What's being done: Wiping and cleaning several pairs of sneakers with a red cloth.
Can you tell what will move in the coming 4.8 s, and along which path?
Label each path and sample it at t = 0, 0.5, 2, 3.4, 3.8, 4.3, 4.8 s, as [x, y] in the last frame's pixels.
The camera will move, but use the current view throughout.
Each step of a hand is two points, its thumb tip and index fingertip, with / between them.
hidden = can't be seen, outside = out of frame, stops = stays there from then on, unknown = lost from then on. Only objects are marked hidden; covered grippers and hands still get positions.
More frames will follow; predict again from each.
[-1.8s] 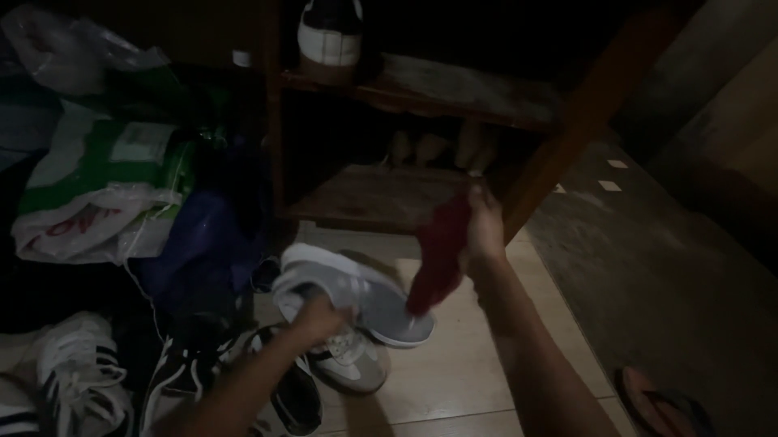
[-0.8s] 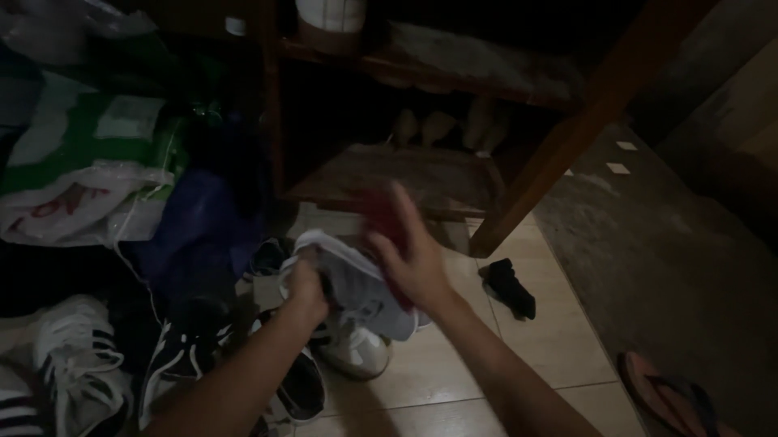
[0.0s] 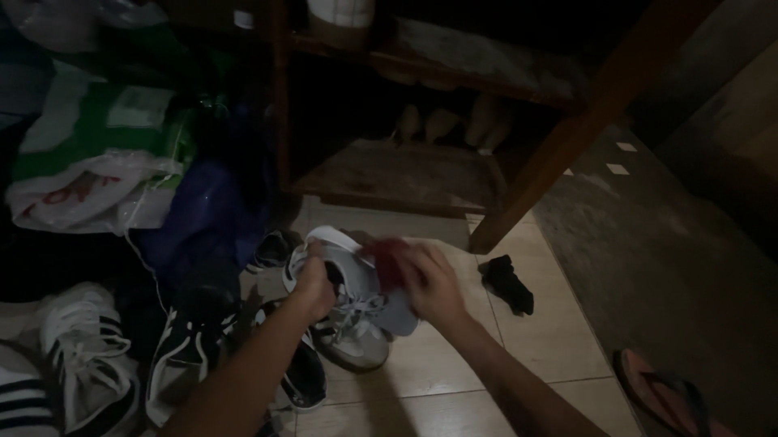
grey sneaker with white sole: [353, 282] [351, 280] [380, 269] [337, 289] [351, 286] [312, 311] [356, 286]
red cloth: [389, 263] [390, 295] [405, 220] [388, 251] [405, 275] [317, 273] [465, 292]
left hand: [312, 237]/[316, 255] [313, 243]/[335, 253] [366, 199]/[380, 210] [314, 246]/[313, 258] [321, 241]/[314, 253] [321, 240]/[321, 248] [327, 238]/[311, 237]
right hand: [402, 267]/[398, 251] [387, 280]/[381, 258] [393, 180]/[393, 169] [364, 268]/[365, 260] [416, 291]/[424, 287] [318, 309]/[314, 263] [476, 283]/[467, 279]

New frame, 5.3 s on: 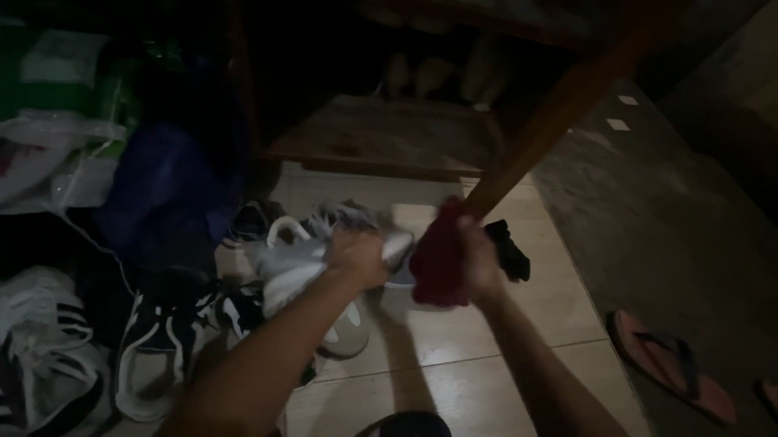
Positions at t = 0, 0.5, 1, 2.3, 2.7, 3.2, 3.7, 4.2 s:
grey sneaker with white sole: [319, 260] [288, 264] [268, 235] [378, 218] [341, 221] [314, 206] [299, 241] [292, 268]
red cloth: [440, 259] [391, 255] [377, 250] [442, 147] [359, 187] [340, 135] [373, 242] [331, 238]
left hand: [383, 276]/[375, 251] [362, 267]/[367, 240] [347, 244]/[356, 224] [388, 220]/[381, 160] [345, 226]/[341, 184] [292, 207]/[283, 170] [250, 260]/[239, 231] [273, 294]/[260, 278]
right hand: [475, 218]/[443, 219] [398, 180]/[390, 189] [377, 174]/[378, 174] [491, 91]/[451, 90] [375, 189]/[366, 174] [347, 160]/[336, 166] [393, 256]/[390, 263] [320, 277]/[315, 254]

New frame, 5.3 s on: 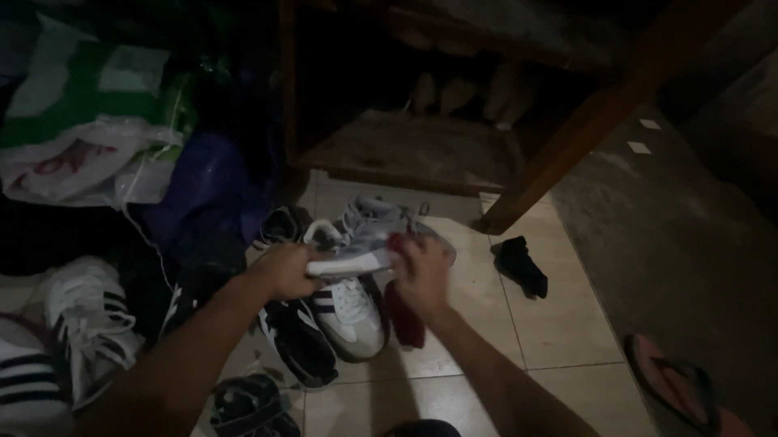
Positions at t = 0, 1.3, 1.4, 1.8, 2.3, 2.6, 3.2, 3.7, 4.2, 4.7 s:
grey sneaker with white sole: [355, 257] [364, 256] [359, 262] [359, 261] [365, 257] [364, 257] [364, 252] [366, 249] [360, 245] [369, 233]
red cloth: [404, 310] [404, 310] [393, 325] [397, 330] [393, 336] [398, 318] [407, 304] [405, 306] [388, 317] [333, 256]
left hand: [319, 288]/[334, 259] [329, 291]/[326, 267] [326, 291]/[326, 267] [328, 292]/[332, 267] [328, 292]/[324, 269] [332, 292]/[324, 271] [335, 293]/[325, 274] [339, 289]/[326, 268] [329, 288]/[322, 279] [335, 277]/[324, 274]
right hand: [394, 257]/[399, 246] [400, 243]/[402, 239] [384, 251]/[382, 250] [377, 259]/[377, 255] [380, 270]/[383, 264] [403, 250]/[404, 252] [417, 232]/[420, 234] [411, 234]/[414, 233] [368, 251]/[373, 248] [347, 264]/[342, 259]

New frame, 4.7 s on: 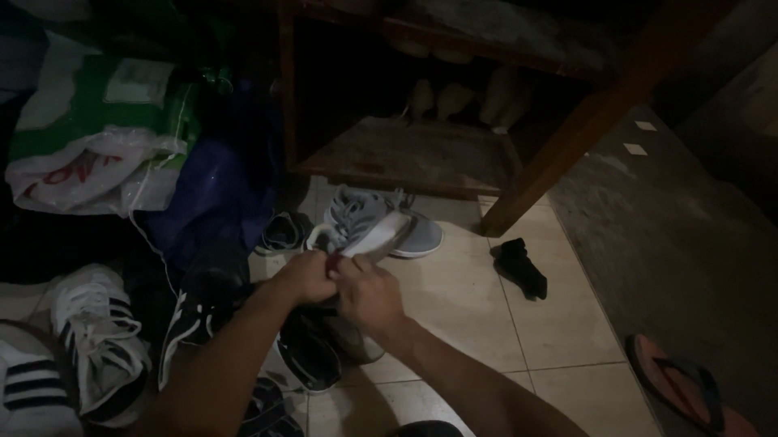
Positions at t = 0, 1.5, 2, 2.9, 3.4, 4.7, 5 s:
grey sneaker with white sole: [368, 240] [375, 238] [343, 275] [366, 267] [342, 282] [359, 269] [393, 224]
red cloth: [334, 263] [383, 335] [381, 233] [402, 274] [440, 247] [397, 278] [427, 239]
left hand: [335, 284]/[325, 281] [342, 281]/[332, 281] [350, 289]/[338, 285] [339, 292]/[329, 280] [408, 288]/[391, 249] [399, 210]/[377, 242] [424, 162]/[387, 193]
right hand: [348, 271]/[343, 266] [364, 265]/[363, 255] [347, 266]/[340, 242] [407, 237]/[404, 244] [476, 202]/[455, 202] [413, 204]/[388, 207] [450, 161]/[442, 155]

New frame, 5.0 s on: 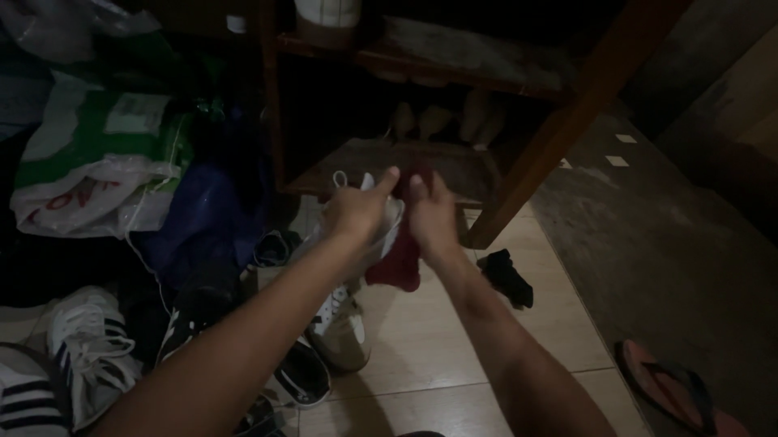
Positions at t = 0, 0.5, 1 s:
grey sneaker with white sole: [371, 237] [349, 275] [349, 293]
red cloth: [401, 249] [395, 237] [404, 284]
left hand: [395, 178]/[364, 208] [329, 239]/[326, 239] [319, 251]/[319, 269]
right hand: [416, 175]/[411, 170] [390, 199]/[381, 207] [409, 276]/[406, 283]

